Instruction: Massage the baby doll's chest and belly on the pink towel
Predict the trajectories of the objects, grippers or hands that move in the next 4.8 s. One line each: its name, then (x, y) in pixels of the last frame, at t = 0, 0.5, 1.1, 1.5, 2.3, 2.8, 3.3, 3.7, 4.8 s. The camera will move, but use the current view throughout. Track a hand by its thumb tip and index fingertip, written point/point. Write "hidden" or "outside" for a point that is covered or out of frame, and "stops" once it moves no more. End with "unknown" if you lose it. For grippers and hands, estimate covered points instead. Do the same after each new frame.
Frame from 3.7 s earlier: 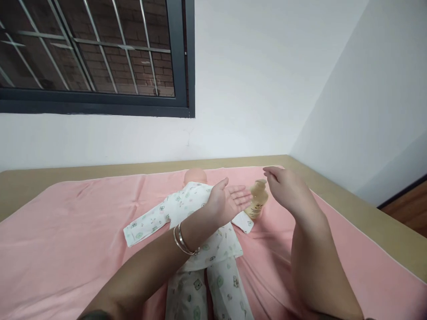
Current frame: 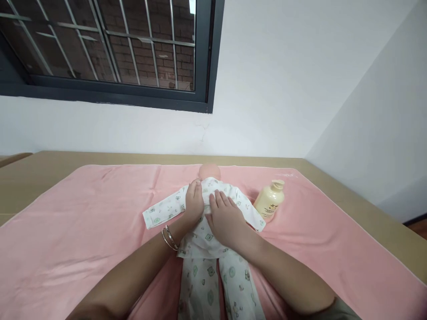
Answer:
left hand: (198, 181)/(204, 180) (196, 183)/(203, 180) (206, 189)/(209, 182) (206, 189)/(209, 183) (207, 195)/(205, 182) (209, 197)/(207, 185) (209, 197)/(209, 186) (212, 200)/(212, 187) (213, 203)/(214, 193)
right hand: (207, 209)/(208, 194) (203, 212)/(200, 194) (211, 200)/(214, 185) (212, 202)/(210, 187) (218, 190)/(218, 181) (218, 196)/(216, 191) (219, 194)/(218, 187) (219, 198)/(217, 191) (225, 197)/(227, 207)

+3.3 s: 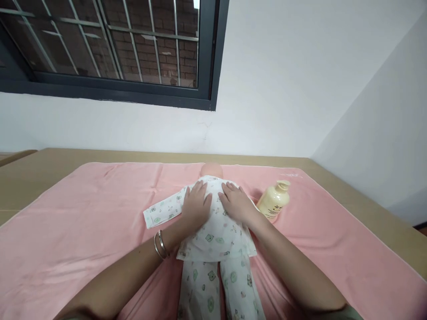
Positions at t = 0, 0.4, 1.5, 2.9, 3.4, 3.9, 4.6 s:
left hand: (210, 197)/(211, 186) (213, 200)/(213, 187) (215, 204)/(216, 193) (211, 202)/(211, 190) (211, 201)/(212, 196) (216, 205)/(214, 200) (214, 202)/(204, 188)
right hand: (220, 195)/(220, 187) (220, 199)/(219, 191) (227, 198)/(229, 208) (218, 199)/(218, 186) (215, 200)/(214, 189) (220, 202)/(219, 194) (218, 200)/(220, 197)

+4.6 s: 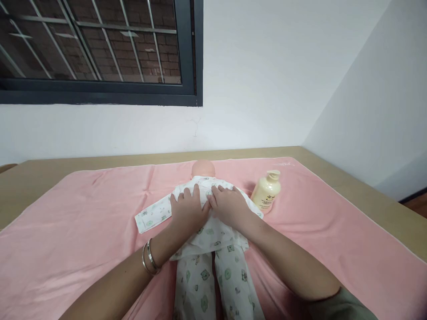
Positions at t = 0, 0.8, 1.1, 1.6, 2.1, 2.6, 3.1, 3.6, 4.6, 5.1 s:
baby doll in white printed pajamas: (208, 218) (207, 215) (207, 214) (208, 215) (208, 213) (208, 213) (208, 213) (207, 214) (203, 213) (203, 210)
left hand: (207, 198)/(197, 185) (204, 195)/(197, 180) (206, 196)/(199, 182) (207, 196)/(204, 186) (205, 197)/(204, 187) (205, 196)/(206, 188) (202, 198)/(200, 183) (204, 196)/(201, 182) (195, 202)/(186, 182) (216, 256)/(211, 220)
right hand: (211, 196)/(213, 192) (216, 184)/(216, 172) (210, 187)/(213, 175) (209, 186)/(211, 176) (209, 188)/(212, 177) (209, 186)/(210, 176) (208, 186)/(209, 176) (208, 187)/(208, 177) (201, 201)/(197, 184) (221, 251)/(209, 220)

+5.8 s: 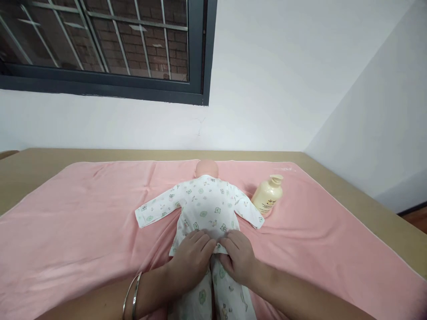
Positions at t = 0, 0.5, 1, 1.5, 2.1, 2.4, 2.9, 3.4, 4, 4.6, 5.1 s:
baby doll in white printed pajamas: (207, 213) (211, 222) (209, 225) (209, 225) (209, 225) (209, 225) (209, 225) (209, 225) (206, 217) (203, 218) (201, 218)
left hand: (208, 248)/(215, 252) (212, 252)/(213, 253) (241, 277)/(233, 286) (245, 170)/(263, 179) (206, 180)/(237, 187) (175, 160)/(206, 154) (183, 166)/(211, 162) unknown
right hand: (224, 248)/(218, 248) (222, 247)/(222, 251) (253, 283)/(253, 288) (267, 189)/(272, 173) (206, 203)/(212, 173) (181, 229)/(180, 188) (173, 248)/(179, 200) (163, 250)/(168, 200) (206, 191)/(212, 178) (205, 222)/(193, 211) (201, 221)/(190, 209)

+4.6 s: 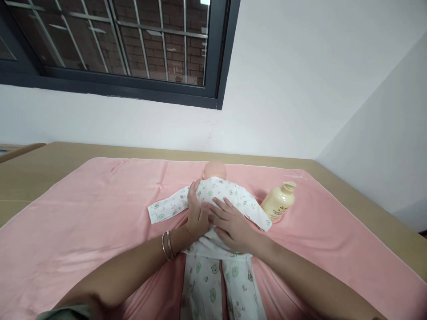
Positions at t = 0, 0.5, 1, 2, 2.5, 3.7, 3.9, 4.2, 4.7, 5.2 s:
left hand: (205, 201)/(195, 182) (210, 209)/(201, 186) (214, 208)/(215, 187) (213, 195)/(209, 181) (214, 202)/(215, 189) (217, 203)/(218, 188) (217, 204)/(221, 193) (215, 194)/(212, 182) (215, 195)/(213, 181) (216, 201)/(216, 187)
right hand: (216, 223)/(204, 211) (212, 221)/(201, 208) (208, 221)/(196, 211) (220, 192)/(223, 179) (220, 205)/(217, 189) (222, 199)/(218, 187) (228, 198)/(217, 188) (221, 191)/(220, 181) (221, 191)/(222, 180) (225, 197)/(223, 186)

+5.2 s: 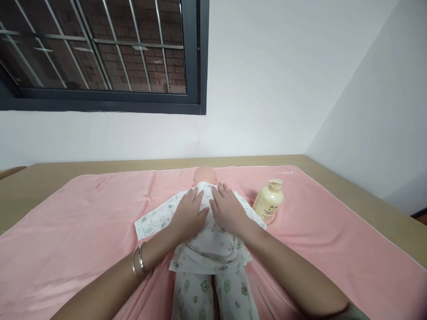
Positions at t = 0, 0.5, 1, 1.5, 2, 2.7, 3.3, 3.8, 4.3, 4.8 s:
left hand: (205, 208)/(205, 193) (205, 207)/(205, 192) (203, 205)/(205, 196) (204, 208)/(205, 194) (203, 206)/(202, 190) (207, 217)/(210, 200) (205, 211)/(204, 194) (204, 206)/(203, 191) (207, 217)/(209, 200) (200, 205)/(200, 190)
right hand: (213, 202)/(212, 191) (208, 201)/(209, 188) (212, 199)/(210, 190) (212, 203)/(210, 190) (210, 201)/(210, 188) (213, 212)/(209, 206) (213, 199)/(211, 195) (210, 200)/(209, 189) (214, 205)/(209, 202) (210, 198)/(210, 183)

